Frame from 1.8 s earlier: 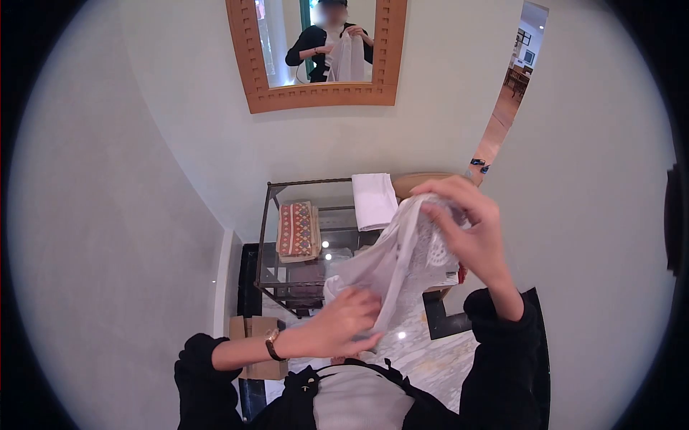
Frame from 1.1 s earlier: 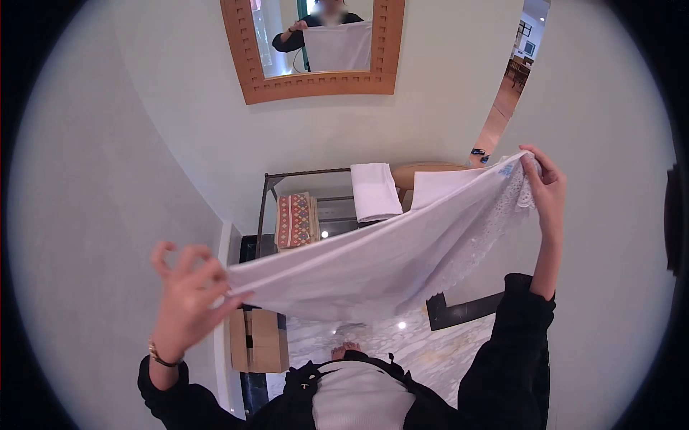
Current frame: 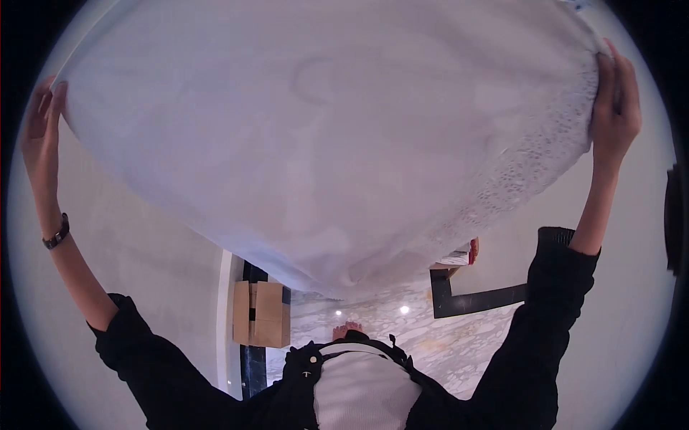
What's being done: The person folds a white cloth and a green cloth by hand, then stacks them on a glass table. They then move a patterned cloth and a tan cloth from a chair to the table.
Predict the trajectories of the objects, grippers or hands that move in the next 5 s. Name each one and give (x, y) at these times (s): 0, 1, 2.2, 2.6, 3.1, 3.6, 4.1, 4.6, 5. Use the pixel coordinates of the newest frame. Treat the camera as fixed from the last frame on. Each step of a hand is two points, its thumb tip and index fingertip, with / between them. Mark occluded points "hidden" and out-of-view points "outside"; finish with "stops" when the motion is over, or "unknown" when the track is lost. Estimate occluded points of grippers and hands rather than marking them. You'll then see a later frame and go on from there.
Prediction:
white cloth with lace trim: (334, 145) (397, 238) (363, 223) (364, 220) (373, 221) (434, 204) (396, 209) (424, 210) (398, 212)
left hand: (64, 95)/(65, 77) (181, 417)/(172, 407) (175, 192)/(162, 186) (175, 185)/(172, 177) (160, 247)/(146, 239) outside (302, 303)/(306, 280) (359, 397)/(406, 384) (359, 303)/(410, 278)
right hand: (599, 60)/(598, 38) (495, 78)/(488, 75) (519, 142)/(510, 135) (517, 158)/(503, 146) (526, 145)/(514, 139) (458, 90)/(450, 82) (452, 102)/(439, 94) (437, 109)/(439, 94) (424, 119)/(430, 105)

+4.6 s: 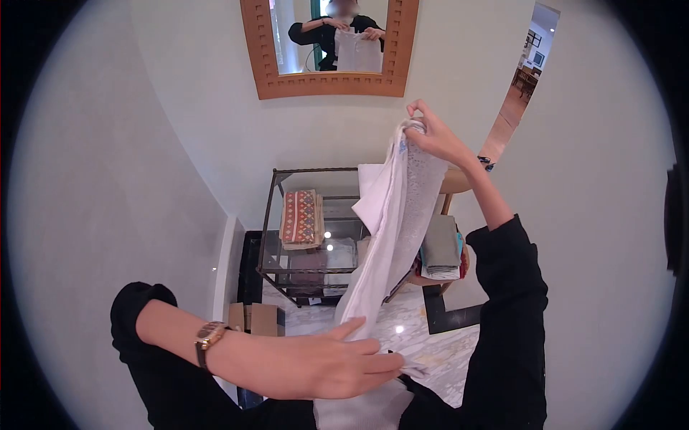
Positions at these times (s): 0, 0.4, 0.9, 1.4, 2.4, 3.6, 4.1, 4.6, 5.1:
white cloth with lace trim: (393, 220) (372, 224) (365, 262) (357, 257) (332, 169) (195, 173) (236, 144) (294, 112) (393, 168)
left hand: (341, 382)/(382, 370) (339, 302)/(383, 279) (342, 242)/(384, 211) (349, 216)/(378, 195) (231, 107)/(229, 79) (111, 121)/(103, 121) unknown
right hand: (409, 132)/(410, 118) (397, 142)/(401, 129) (384, 198)/(385, 192) (387, 207)/(376, 180) (444, 78)/(433, 57) (200, 65)/(188, 57) unknown

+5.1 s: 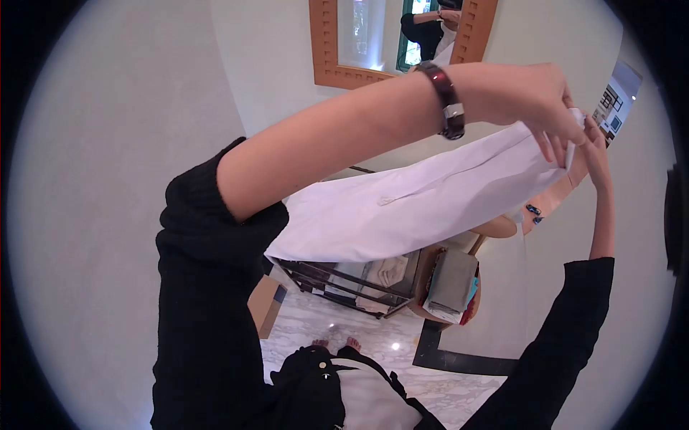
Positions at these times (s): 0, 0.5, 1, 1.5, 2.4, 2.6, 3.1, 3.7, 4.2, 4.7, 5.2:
white cloth with lace trim: (415, 206) (449, 230) (445, 240) (334, 226) (260, 208) (280, 225) (303, 232) (294, 226) (298, 225) (305, 232) (323, 240)
left hand: (580, 149)/(566, 142) (639, 206)/(633, 198) (612, 241)/(603, 218) (342, 153)/(349, 147) (212, 212)/(213, 212) (225, 230)/(227, 230) (237, 242)/(242, 243) (230, 222)/(236, 216) (237, 219)/(242, 216) (242, 242)/(244, 243) (268, 240)/(278, 250)
right hand: (576, 127)/(572, 109) (620, 142)/(620, 125) (586, 133)/(582, 117) (427, 71)/(413, 59) (238, 163)/(236, 157) (244, 192)/(236, 177) (356, 229)/(364, 216) (350, 220)/(354, 216) (358, 216)/(363, 212) (366, 221)/(373, 208) (372, 258)/(388, 266)

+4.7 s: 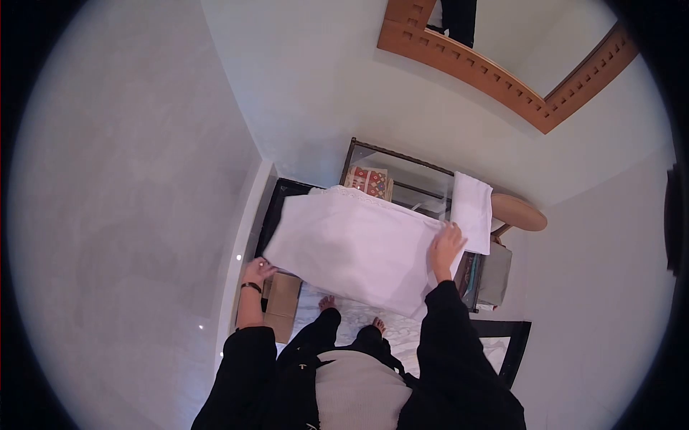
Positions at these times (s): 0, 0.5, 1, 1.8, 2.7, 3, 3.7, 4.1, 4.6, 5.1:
white cloth with lace trim: (357, 247) (380, 254) (389, 254) (409, 271) (374, 255) (371, 250) (370, 261) stops
left hand: (264, 259)/(264, 256) (305, 259)/(316, 264) (283, 256)/(289, 254) (305, 273)/(305, 265) (303, 255)/(306, 252) (296, 255)/(301, 252) (316, 276)/(305, 269) (321, 270)/(315, 266) stops
right hand: (437, 236)/(448, 223) (441, 276)/(452, 278) (477, 263)/(469, 261) (518, 279)/(507, 281) (387, 240)/(409, 220) (330, 245)/(350, 227) (376, 312)/(383, 294) (400, 323)/(403, 318) (399, 325)/(404, 325) (404, 330)/(408, 335)

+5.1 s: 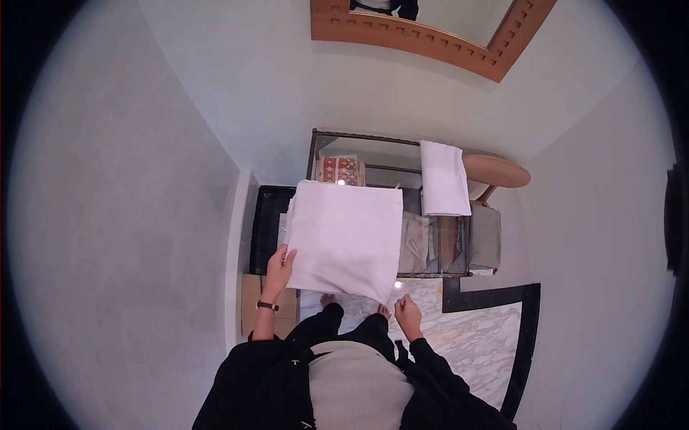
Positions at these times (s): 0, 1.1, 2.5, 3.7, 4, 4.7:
white cloth with lace trim: (344, 239) (342, 238) (419, 167) (389, 234) stops
left hand: (294, 251)/(291, 250) (365, 255)/(377, 238) (377, 176)/(391, 150) (377, 256)/(363, 240) (377, 250)/(370, 246) (353, 252)/(343, 246)
right hand: (397, 300)/(403, 305) (379, 259)/(378, 265) (457, 175)/(446, 161) (427, 219)/(433, 209) (440, 230)/(439, 224) (433, 262)/(431, 261)

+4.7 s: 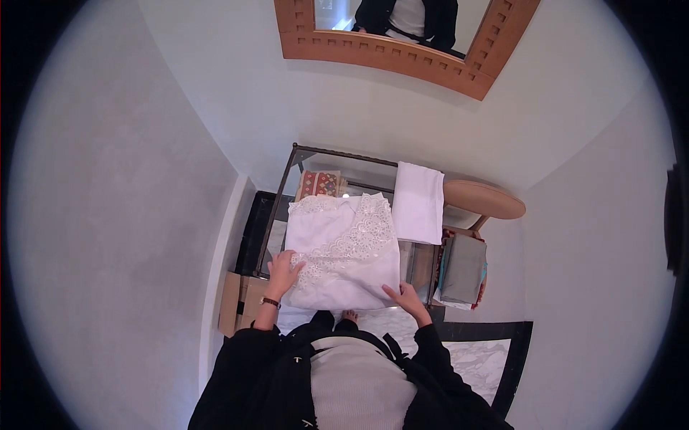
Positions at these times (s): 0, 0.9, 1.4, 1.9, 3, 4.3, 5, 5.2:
white cloth with lace trim: (342, 252) (342, 253) (343, 253) (343, 247) (338, 224) (336, 215) (317, 221) (314, 242)
left hand: (303, 264)/(296, 257) (295, 298)/(289, 307) (289, 301)/(287, 303) (355, 268)/(360, 262) (291, 223)/(298, 227) (283, 212)/(280, 218) (323, 242)/(323, 238) (305, 247)/(311, 249)
right hand: (385, 287)/(386, 285) (376, 316)/(366, 294) (390, 304)/(373, 289) (389, 302)/(371, 290) (402, 196)/(380, 210) (385, 214)/(398, 202) (334, 225)/(348, 214) (326, 244)/(342, 241)

